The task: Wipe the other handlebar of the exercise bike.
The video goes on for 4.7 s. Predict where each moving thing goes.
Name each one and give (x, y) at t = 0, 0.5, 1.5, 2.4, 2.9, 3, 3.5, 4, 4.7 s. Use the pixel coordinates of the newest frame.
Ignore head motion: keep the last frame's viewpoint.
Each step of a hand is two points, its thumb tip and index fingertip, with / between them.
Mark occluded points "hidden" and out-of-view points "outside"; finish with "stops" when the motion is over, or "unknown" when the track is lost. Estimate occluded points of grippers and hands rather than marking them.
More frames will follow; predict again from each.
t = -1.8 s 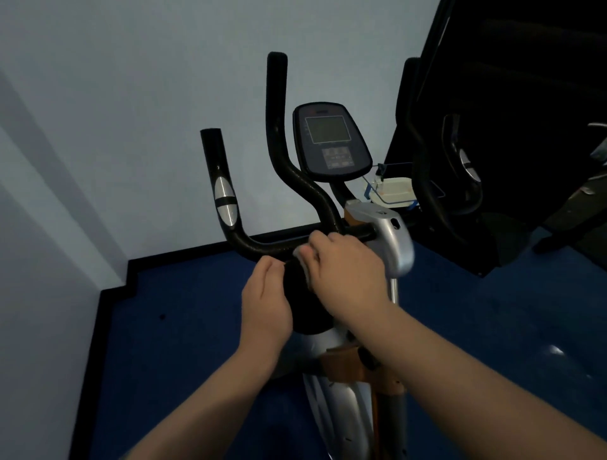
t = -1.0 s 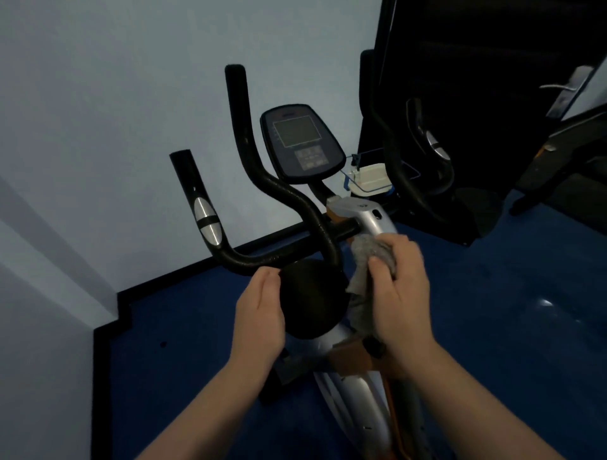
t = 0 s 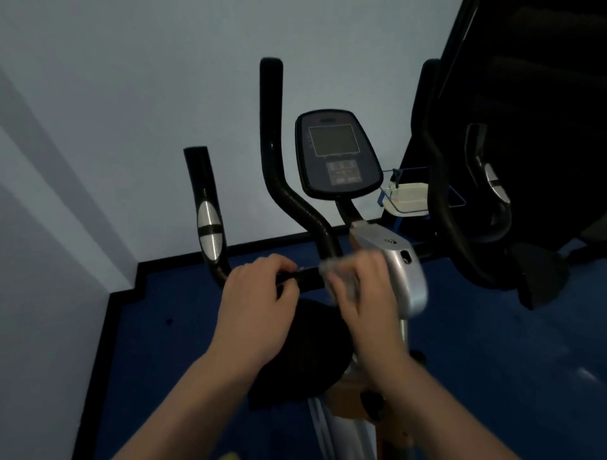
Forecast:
grey cleaning cloth: (339, 270) (334, 267) (286, 191) (277, 159) (284, 77) (266, 69) (276, 138) (258, 124) (271, 162)
left hand: (293, 275)/(300, 261) (299, 267)/(309, 250) (220, 162)/(217, 140) (222, 167)/(218, 153) (222, 169)/(219, 156) (222, 168)/(218, 155) (223, 166)/(219, 156) (219, 164)/(217, 153) (222, 170)/(215, 142)
right hand: (328, 274)/(328, 273) (326, 260)/(331, 263) (278, 186)/(290, 186) (269, 150)/(285, 143) (273, 62)/(279, 53) (257, 46)/(262, 42) (279, 114)/(286, 121) (251, 133)/(256, 130) (259, 161)/(258, 151)

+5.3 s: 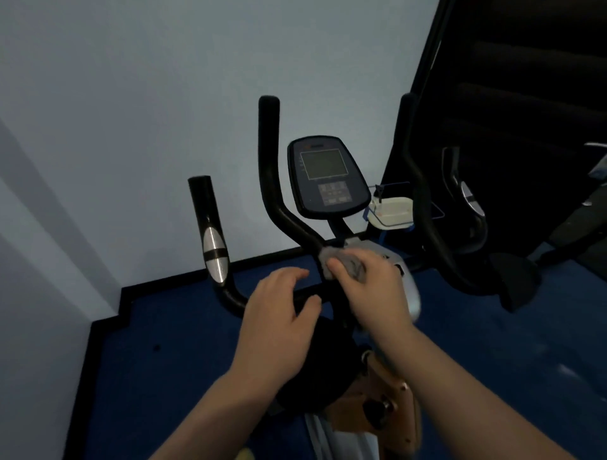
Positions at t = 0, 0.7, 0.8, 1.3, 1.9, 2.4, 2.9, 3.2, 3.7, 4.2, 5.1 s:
grey cleaning cloth: (341, 263) (366, 267) (357, 265) (369, 258) (322, 251) (353, 258) (315, 283) (293, 299) (270, 305) (222, 283) (199, 186)
left hand: (316, 290)/(311, 260) (312, 294)/(308, 272) (310, 295)/(308, 273) (310, 298)/(310, 275) (304, 298)/(309, 282) (302, 299)/(305, 280) (271, 300)/(273, 275) (230, 290)/(225, 257) (216, 275)/(220, 257) (185, 232)/(194, 209) (161, 180)/(176, 165)
right hand: (331, 260)/(332, 262) (360, 263)/(360, 260) (348, 262)/(353, 259) (363, 246)/(362, 245) (314, 250)/(319, 248) (350, 255)/(353, 254) (311, 294)/(301, 275) (291, 311)/(270, 291) (266, 319)/(249, 288) (212, 279)/(225, 277) (183, 186)/(188, 164)

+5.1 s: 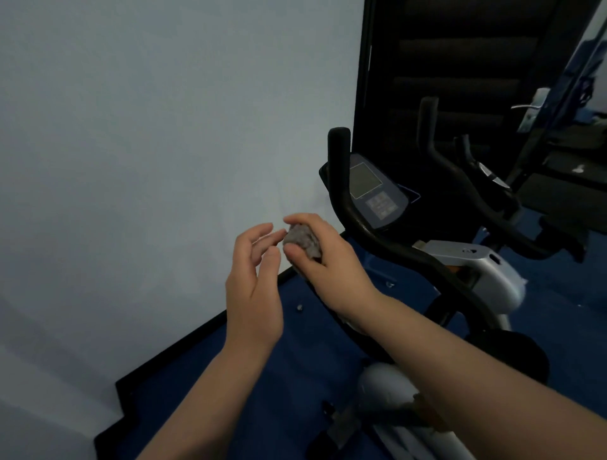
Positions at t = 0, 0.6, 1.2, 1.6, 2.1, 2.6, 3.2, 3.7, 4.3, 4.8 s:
grey cleaning cloth: (303, 241) (296, 243) (311, 238) (337, 305) (405, 329) (428, 317) (357, 344) (349, 316) (309, 275) (385, 329)
left hand: (272, 247)/(279, 226) (273, 223)/(282, 207) (300, 210)/(327, 216) (337, 246)/(343, 247) (342, 254)/(337, 266) (347, 255)/(342, 268) (336, 253)/(346, 259) (303, 237)/(324, 223) (299, 232)/(321, 219) (359, 280)/(354, 291)
right hand: (286, 247)/(280, 221) (290, 251)/(299, 214) (300, 249)/(305, 235) (344, 301)/(348, 285) (403, 319)/(439, 318) (434, 305)/(440, 319) (367, 325)/(351, 325) (349, 323)/(354, 293) (314, 260)/(321, 248) (391, 319)/(442, 307)

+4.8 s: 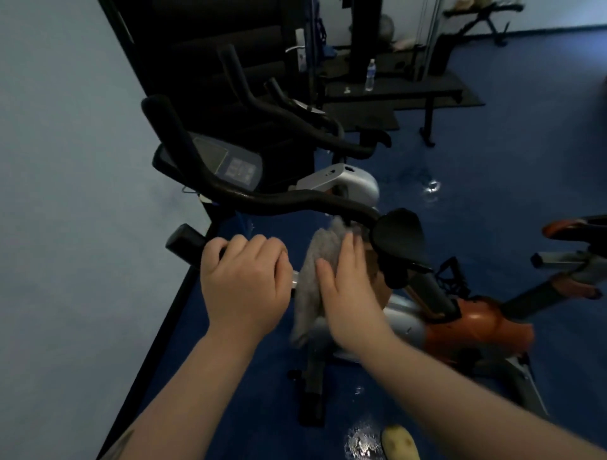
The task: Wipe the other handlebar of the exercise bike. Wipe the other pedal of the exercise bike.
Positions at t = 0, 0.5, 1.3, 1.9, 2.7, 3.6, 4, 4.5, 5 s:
grey cleaning cloth: (316, 270) (332, 230) (199, 246) (237, 264) outside outside outside outside outside
left hand: (273, 242)/(272, 258) (272, 240)/(271, 257) (186, 257)/(179, 217) (197, 263)/(164, 219) (512, 448)/(517, 416) outside outside outside outside
right hand: (316, 258)/(344, 223) (331, 232)/(346, 233) (196, 265)/(205, 249) (242, 276)/(242, 247) outside outside outside outside outside

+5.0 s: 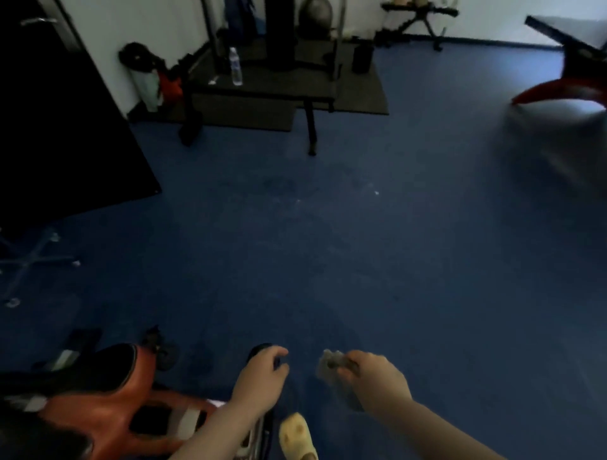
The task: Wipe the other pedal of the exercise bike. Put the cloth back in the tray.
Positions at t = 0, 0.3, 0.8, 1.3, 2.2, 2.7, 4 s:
grey cleaning cloth: (335, 368) (318, 281) (273, 194) (210, 177) (84, 127) (11, 130) outside
left hand: (285, 360)/(288, 348) (272, 295)/(272, 287) (250, 217)/(245, 214) (191, 202)/(185, 203) (66, 149)/(62, 152) outside outside
right hand: (340, 367)/(343, 371) (320, 282)/(323, 287) (273, 189)/(273, 192) (208, 172)/(208, 176) (84, 124)/(83, 128) (5, 125)/(9, 129) outside

